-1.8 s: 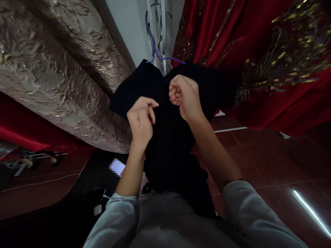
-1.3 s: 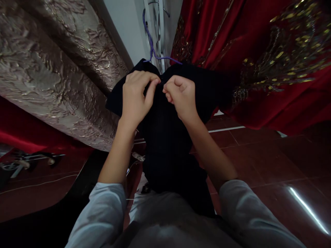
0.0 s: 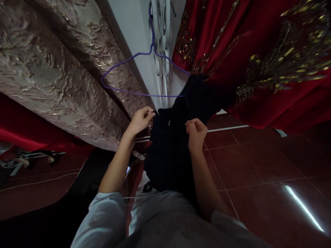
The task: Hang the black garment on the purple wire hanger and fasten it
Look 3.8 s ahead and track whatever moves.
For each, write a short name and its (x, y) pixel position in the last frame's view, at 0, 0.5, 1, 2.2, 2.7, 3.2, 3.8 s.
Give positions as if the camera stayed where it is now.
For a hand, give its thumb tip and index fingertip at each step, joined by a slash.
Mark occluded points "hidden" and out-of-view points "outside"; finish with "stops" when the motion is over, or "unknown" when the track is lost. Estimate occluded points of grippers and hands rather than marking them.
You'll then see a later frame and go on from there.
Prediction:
black garment: (173, 148) (169, 153) (174, 155) (168, 140) (173, 129) (176, 126) (179, 122)
purple wire hanger: (153, 55) (153, 55) (153, 55) (156, 54) (157, 52) (159, 51) (135, 52)
left hand: (153, 116)/(150, 116) (162, 102)/(173, 107) (169, 136)/(172, 121) (125, 84)/(120, 70) (126, 70)/(121, 74) (134, 68)/(127, 79) (135, 66)/(130, 68)
right hand: (187, 120)/(187, 125) (161, 123)/(158, 118) (168, 126)/(168, 124) (184, 99)/(183, 99) unknown

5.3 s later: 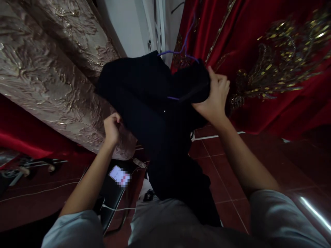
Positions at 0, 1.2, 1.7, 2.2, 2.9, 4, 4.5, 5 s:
black garment: (168, 131) (174, 137) (169, 130) (172, 128) (173, 128) (175, 132) (174, 156) (176, 162)
purple wire hanger: (184, 53) (169, 72) stops
left hand: (120, 118)/(121, 126) (167, 118)/(164, 107) (155, 125)/(155, 122) (165, 132)/(160, 126) (170, 133)/(168, 135) (146, 111)/(143, 117) (187, 123)/(191, 124) (180, 124)/(175, 126)
right hand: (190, 101)/(207, 69) (190, 120)/(190, 122) (175, 131)/(172, 135) (172, 129)/(170, 138) (172, 110)/(170, 119) (171, 114)/(169, 121) (179, 118)/(176, 119) (182, 130)/(187, 128)

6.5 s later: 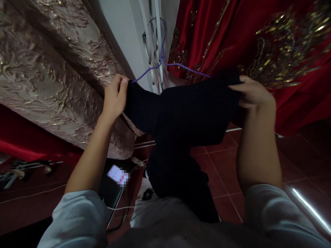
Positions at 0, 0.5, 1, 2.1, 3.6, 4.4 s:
black garment: (176, 138) (175, 134) (182, 133) (166, 150) (169, 125) (168, 126)
purple wire hanger: (162, 65) (165, 64) (161, 57) (124, 92) (146, 67) (146, 67)
left hand: (129, 80)/(130, 84) (139, 77)/(139, 84) (147, 75)/(147, 68) (123, 97)/(122, 91) (165, 135)/(148, 124) (164, 138)/(163, 133)

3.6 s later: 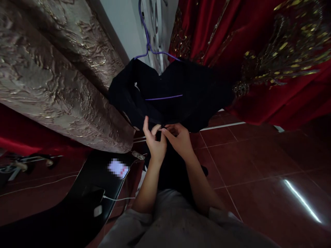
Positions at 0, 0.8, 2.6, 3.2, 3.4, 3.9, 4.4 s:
black garment: (170, 118) (169, 120) (174, 125) (170, 151) (167, 157) (169, 148) (172, 145)
left hand: (165, 130)/(147, 118) (164, 132)/(163, 127) unknown
right hand: (163, 130)/(165, 127) (167, 131)/(165, 133) (168, 114)/(169, 119) (163, 126)/(166, 113) (160, 121)/(158, 115) (180, 101)/(194, 104) (174, 82)/(180, 85)

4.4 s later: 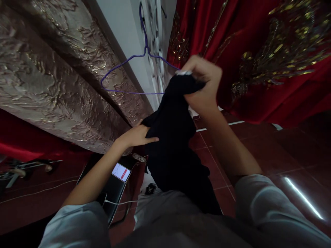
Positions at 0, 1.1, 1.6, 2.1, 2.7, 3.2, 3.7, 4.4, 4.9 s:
black garment: (175, 146) (174, 139) (180, 134) (178, 130) (173, 150) (156, 166) (167, 121) (170, 130) (169, 125)
purple wire hanger: (146, 54) (154, 54) (155, 53) (155, 50) (117, 86) (135, 112) (174, 23) (167, 54) (167, 54)
left hand: (158, 138)/(155, 134) (134, 82)/(132, 76) (131, 65)/(127, 74) (132, 72)/(129, 86) (132, 82)/(125, 88) (153, 110)/(150, 107) (130, 105)/(130, 103) (135, 124)/(130, 121) (148, 130)/(146, 126)
right hand: (177, 83)/(182, 87) (205, 86)/(208, 70) unknown

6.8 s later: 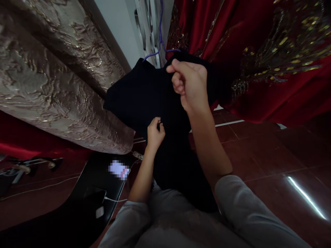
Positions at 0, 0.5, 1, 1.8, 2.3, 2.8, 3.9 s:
black garment: (168, 124) (168, 130) (173, 126) (173, 156) (168, 144) (168, 140) (174, 127)
left hand: (161, 125)/(164, 121) (164, 72)/(159, 76) (136, 109)/(135, 114) (167, 129)/(162, 131) (133, 118)/(129, 124) (123, 87)/(122, 86) (123, 74)/(119, 76)
right hand: (176, 46)/(168, 72) (166, 75)/(169, 89) (160, 111)/(164, 119) (171, 119)/(174, 120) (169, 81)/(171, 88) (182, 94)/(184, 100) (232, 53)/(210, 72)

